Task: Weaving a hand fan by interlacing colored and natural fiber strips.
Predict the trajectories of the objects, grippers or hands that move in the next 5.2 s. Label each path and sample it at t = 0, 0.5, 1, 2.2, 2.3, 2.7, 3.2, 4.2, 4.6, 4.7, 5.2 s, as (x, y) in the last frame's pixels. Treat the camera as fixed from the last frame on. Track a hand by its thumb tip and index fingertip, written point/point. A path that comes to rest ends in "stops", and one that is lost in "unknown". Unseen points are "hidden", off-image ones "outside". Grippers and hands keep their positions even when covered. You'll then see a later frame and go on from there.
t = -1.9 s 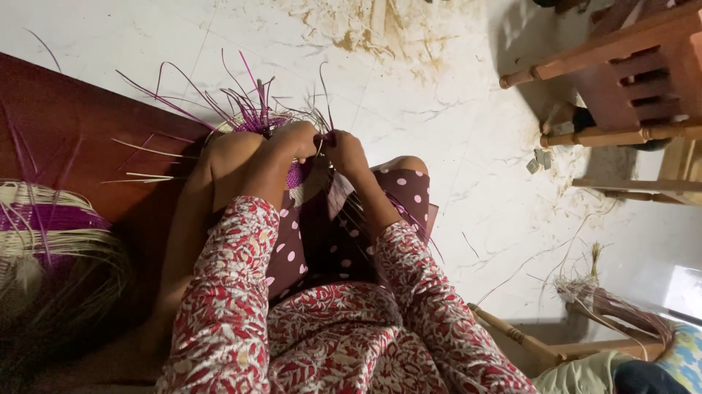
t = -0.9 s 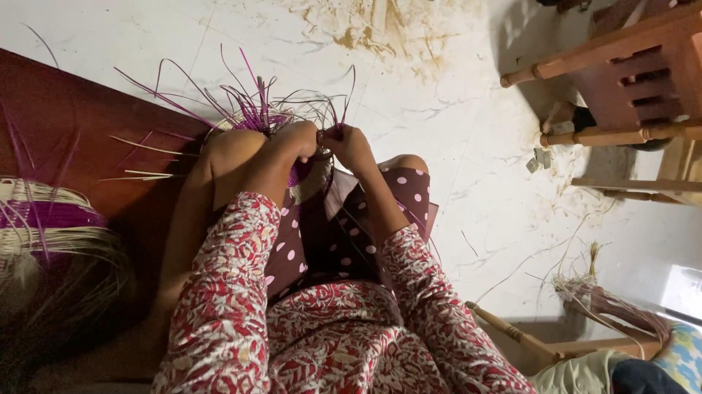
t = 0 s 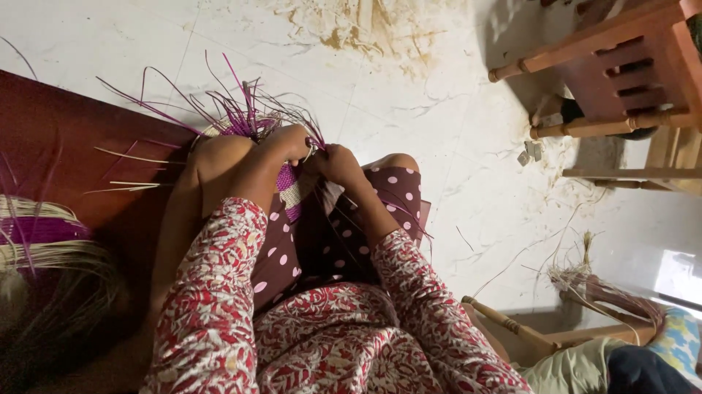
right hand: (315, 156)/(319, 159) (315, 145)/(318, 144) (307, 165)/(315, 167) (313, 154)/(319, 158) (315, 158)/(321, 161) (323, 148)/(323, 152) (318, 140)/(323, 140) (316, 160)/(318, 169) (317, 141)/(324, 143) (320, 144)/(323, 145) (323, 140)/(337, 139)

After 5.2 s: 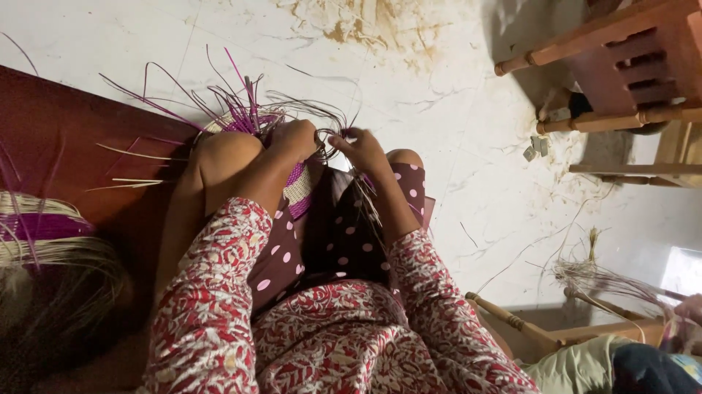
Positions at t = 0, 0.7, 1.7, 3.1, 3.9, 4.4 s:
left hand: (312, 141)/(310, 145) (319, 117)/(320, 115) (289, 68)/(278, 38) (309, 113)/(316, 107) (315, 119)/(323, 114) (320, 116)/(329, 113)
right hand: (328, 135)/(342, 134) (325, 174)/(332, 159) (363, 157)/(353, 153) (319, 141)/(313, 130) (321, 142)/(319, 140) (333, 127)/(334, 133)

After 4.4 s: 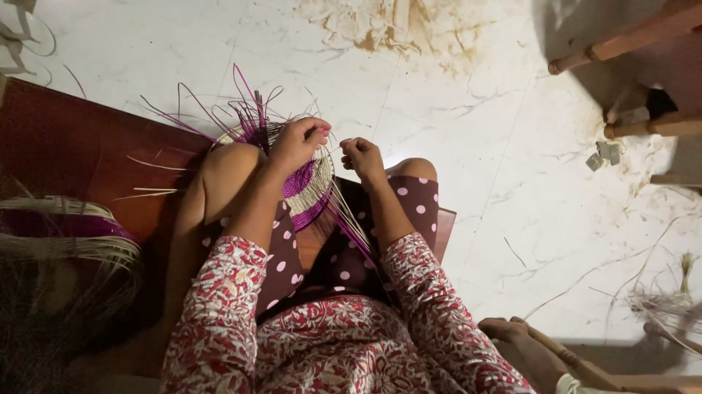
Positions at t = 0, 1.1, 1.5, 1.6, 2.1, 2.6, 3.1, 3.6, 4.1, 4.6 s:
left hand: (321, 134)/(330, 130) (322, 145)/(317, 147) (323, 153)/(316, 154) (331, 154)/(323, 155) (345, 140)/(344, 141) (336, 148)/(333, 149) (338, 138)/(338, 139) (339, 146)/(331, 148) (332, 142)/(330, 143) (318, 144)/(312, 145)
right hand: (341, 143)/(343, 148) (329, 154)/(329, 160) (328, 158)/(327, 160) (326, 161)/(329, 156) (330, 152)/(330, 156) (330, 155)/(332, 151) (330, 152)/(330, 157) (327, 152)/(329, 152) (331, 149)/(328, 158) (331, 154)/(328, 156)

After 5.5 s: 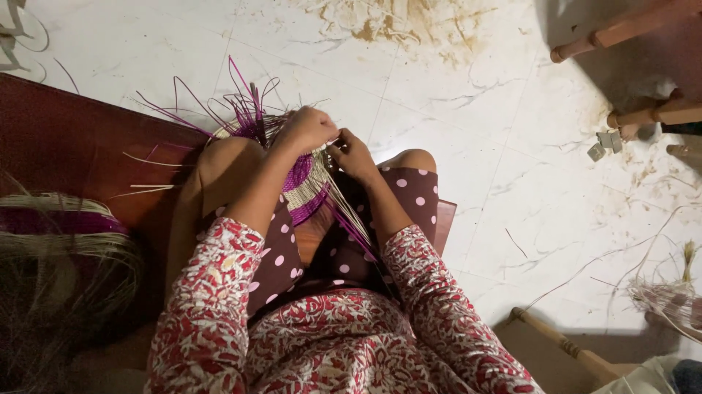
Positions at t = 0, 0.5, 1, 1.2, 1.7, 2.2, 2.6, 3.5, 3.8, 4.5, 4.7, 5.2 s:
left hand: (341, 133)/(338, 133) (344, 121)/(351, 116) (321, 141)/(315, 143) (326, 139)/(322, 142) (306, 154)/(293, 156) (268, 170)/(270, 173) (268, 167)/(272, 167) (275, 128)/(278, 133) (285, 141)/(284, 146) (290, 152)/(289, 159) stops
right hand: (327, 147)/(329, 142) (327, 138)/(328, 142) (329, 141)/(324, 145) (329, 143)/(326, 146) (315, 150)/(319, 141) (320, 149)/(323, 142) (320, 148)/(315, 141) (296, 143)/(296, 143) (298, 151)/(294, 148) (333, 148)/(330, 144) (330, 154)/(327, 143) (314, 161)/(304, 160)

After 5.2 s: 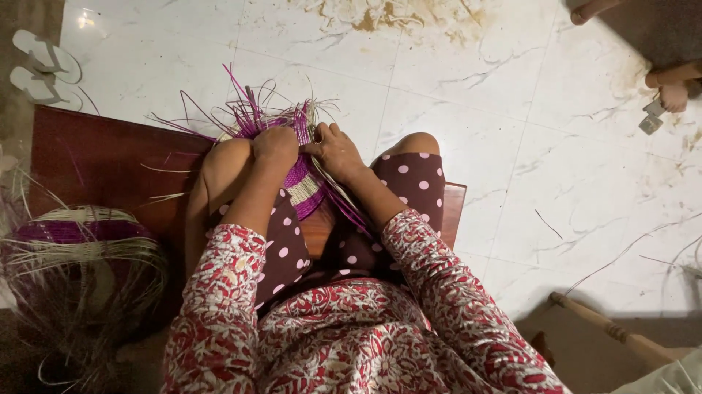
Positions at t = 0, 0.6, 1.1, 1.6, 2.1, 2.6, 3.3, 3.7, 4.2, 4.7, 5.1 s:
left hand: (289, 146)/(287, 150) (292, 146)/(287, 148) (218, 162)/(201, 160) (200, 190)/(211, 186) (266, 122)/(270, 117) (303, 128)/(302, 130) (290, 126)/(291, 137) (298, 145)/(303, 148) (296, 147)/(299, 150) (295, 142)/(301, 146) (302, 147)/(304, 151)
right hand: (313, 154)/(303, 153) (325, 143)/(323, 135) (330, 145)/(328, 137) (330, 147)/(328, 139) (330, 147)/(329, 139) (331, 148)/(330, 141) (293, 141)/(296, 138) (304, 155)/(311, 156) (305, 138)/(311, 135) (291, 148)/(295, 150) (303, 153)/(313, 152)

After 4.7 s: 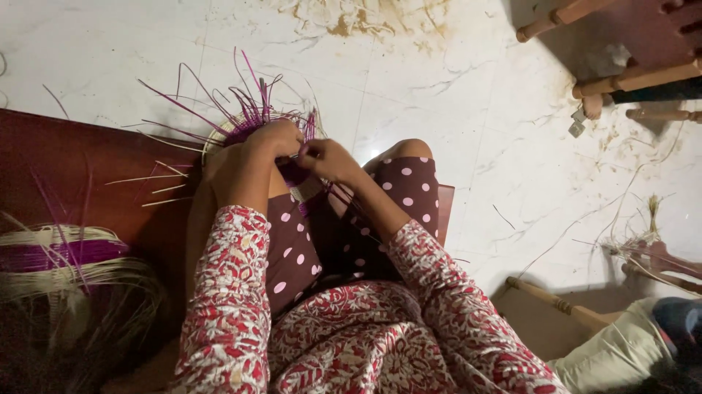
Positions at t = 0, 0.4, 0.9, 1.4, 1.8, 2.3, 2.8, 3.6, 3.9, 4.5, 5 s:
left hand: (296, 147)/(299, 150) (302, 152)/(302, 156) (301, 149)/(299, 155) (302, 152)/(300, 157) (300, 152)/(295, 161) (305, 148)/(301, 157) (303, 151)/(300, 158) (307, 152)/(303, 160) (310, 149)/(307, 158) (309, 142)/(307, 146) (312, 144)/(309, 152)
right hand: (299, 154)/(300, 155) (304, 158)/(311, 157) (305, 144)/(312, 142) (304, 162)/(313, 159) (307, 142)/(314, 142) (303, 160)/(314, 155) (314, 137)/(320, 136) (312, 146)/(319, 152) (313, 143)/(320, 143) (305, 159)/(315, 159) (317, 155)/(324, 153)

